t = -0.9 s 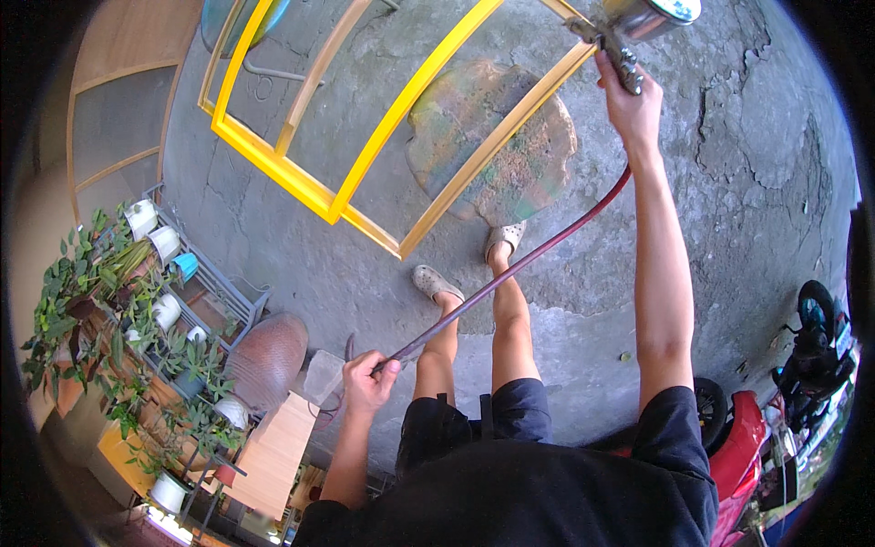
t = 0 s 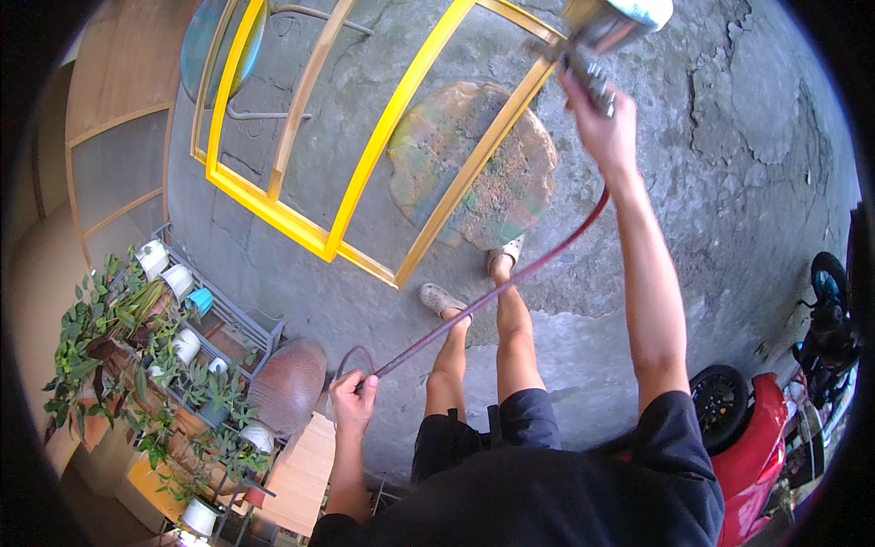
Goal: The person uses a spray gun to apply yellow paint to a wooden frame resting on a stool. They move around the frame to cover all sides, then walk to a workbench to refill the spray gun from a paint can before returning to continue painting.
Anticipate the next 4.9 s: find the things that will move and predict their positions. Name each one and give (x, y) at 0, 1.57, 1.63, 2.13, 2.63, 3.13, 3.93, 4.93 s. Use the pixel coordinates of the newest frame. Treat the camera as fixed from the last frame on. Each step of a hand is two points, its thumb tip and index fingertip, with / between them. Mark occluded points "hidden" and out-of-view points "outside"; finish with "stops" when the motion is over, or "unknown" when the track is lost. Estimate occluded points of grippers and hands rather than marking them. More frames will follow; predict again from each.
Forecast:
metal spray gun with paint cup: (588, 44) (399, 294) (408, 286) (417, 296) (417, 241) outside outside (355, 267)
dark red air hose: (481, 299) (364, 416) (362, 414) (354, 411) (368, 396) (465, 308) (488, 305) (368, 415)
left hand: (376, 375)/(364, 387) (310, 435)/(304, 443) (312, 435)/(307, 442) (297, 431)/(298, 435) (301, 417)/(298, 425) (353, 388)/(346, 395) (364, 385)/(355, 393) (300, 411)/(298, 421)
right hand: (562, 84)/(567, 78) (396, 341)/(403, 336) (403, 323)/(413, 320) (406, 334)/(415, 330) (404, 293)/(420, 285) outside/(590, 30) outside (360, 321)/(378, 315)

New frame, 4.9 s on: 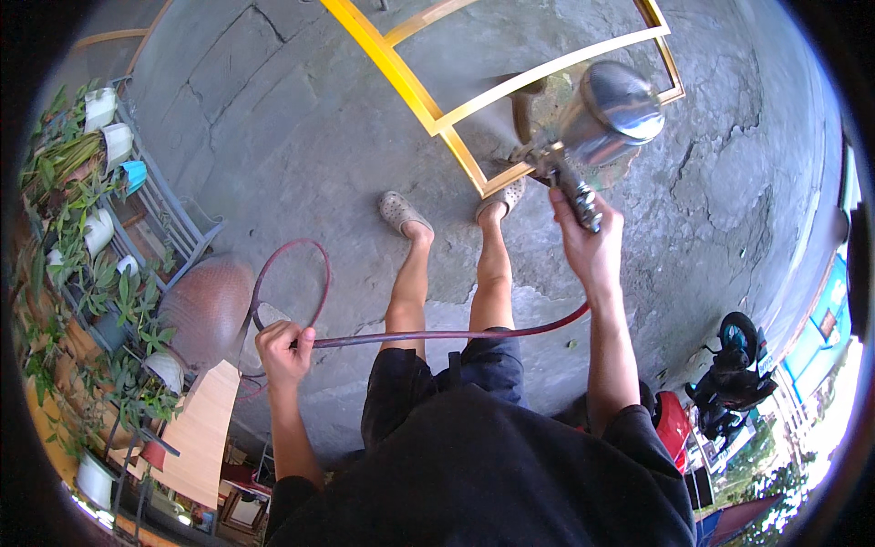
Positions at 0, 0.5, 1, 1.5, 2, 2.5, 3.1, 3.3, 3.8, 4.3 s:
metal spray gun with paint cup: (585, 141) (533, 142) (529, 192) (622, 121) (748, 78) (760, 39) outside outside outside outside
dark red air hose: (424, 335) (387, 335) (350, 333) (404, 300) (553, 195) (478, 101) (225, 175) (212, 173) (235, 120) (237, 115)
left hand: (313, 325)/(295, 343) (289, 330)/(271, 343) (250, 311)/(242, 325) (276, 288)/(255, 304) (398, 227)/(355, 242) (273, 135)/(251, 174) (111, 156)/(117, 185) (116, 146)/(116, 177) (112, 137)/(113, 166) (118, 105)/(115, 138)
right hand: (553, 194)/(562, 196) (505, 199)/(520, 198) (487, 244)/(497, 242) (581, 159)/(583, 168) (720, 74)/(714, 95) (733, 21)/(720, 28) (364, 20)/(376, 23) (340, 26)/(353, 26) outside outside

